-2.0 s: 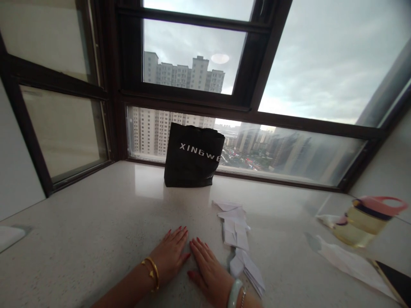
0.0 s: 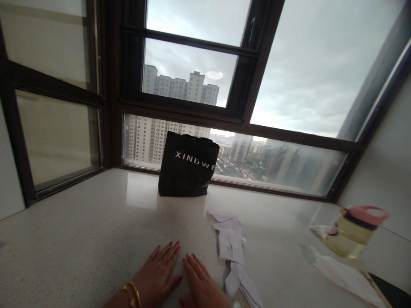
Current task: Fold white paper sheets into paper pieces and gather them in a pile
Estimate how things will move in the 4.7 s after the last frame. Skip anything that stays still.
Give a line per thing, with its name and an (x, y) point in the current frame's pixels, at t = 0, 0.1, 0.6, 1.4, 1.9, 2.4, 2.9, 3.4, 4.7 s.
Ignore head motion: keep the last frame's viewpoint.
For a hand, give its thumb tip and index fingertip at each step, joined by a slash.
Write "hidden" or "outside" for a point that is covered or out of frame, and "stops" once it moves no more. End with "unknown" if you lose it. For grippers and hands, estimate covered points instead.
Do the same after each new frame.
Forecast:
pile of folded white paper pieces: (231, 249) (231, 249) (231, 249) (199, 249) (186, 250) (184, 251) (187, 249) (189, 249) (189, 256)
narrow folded white paper piece: (222, 216) (222, 216) (222, 216) (222, 216) (222, 216) (222, 216) (214, 208) (199, 236) hidden
left hand: (185, 278)/(183, 254) (185, 278)/(183, 253) (185, 277)/(184, 253) (178, 260)/(183, 237) (156, 250)/(164, 246) (179, 274)/(179, 240) (174, 269)/(179, 233) (173, 269)/(179, 242) (175, 260)/(181, 244)
right hand: (181, 307)/(181, 266) (188, 289)/(185, 256) (228, 212)/(229, 209) (222, 293)/(216, 240) (194, 225)/(196, 213) (193, 227)/(190, 212) (221, 217)/(213, 212) (209, 291)/(206, 246) (205, 279)/(199, 252)

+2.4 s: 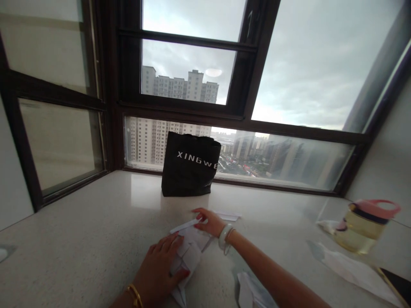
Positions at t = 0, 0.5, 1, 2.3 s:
narrow folded white paper piece: (229, 217) (218, 207) (204, 235) hidden
left hand: (185, 274)/(184, 240) (180, 269)/(184, 233) (179, 269)/(184, 242) (181, 260)/(186, 244)
right hand: (198, 227)/(194, 212) (225, 215)/(217, 211) (216, 290)/(211, 245) (212, 278)/(205, 251)

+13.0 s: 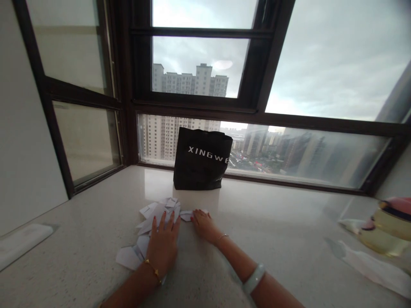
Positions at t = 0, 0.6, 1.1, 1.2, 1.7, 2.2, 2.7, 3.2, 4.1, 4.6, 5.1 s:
left hand: (172, 236)/(182, 219) (179, 229)/(176, 215) (203, 270)/(207, 246) (204, 270)/(208, 247) unknown
right hand: (193, 220)/(189, 213) (217, 255)/(214, 234) unknown

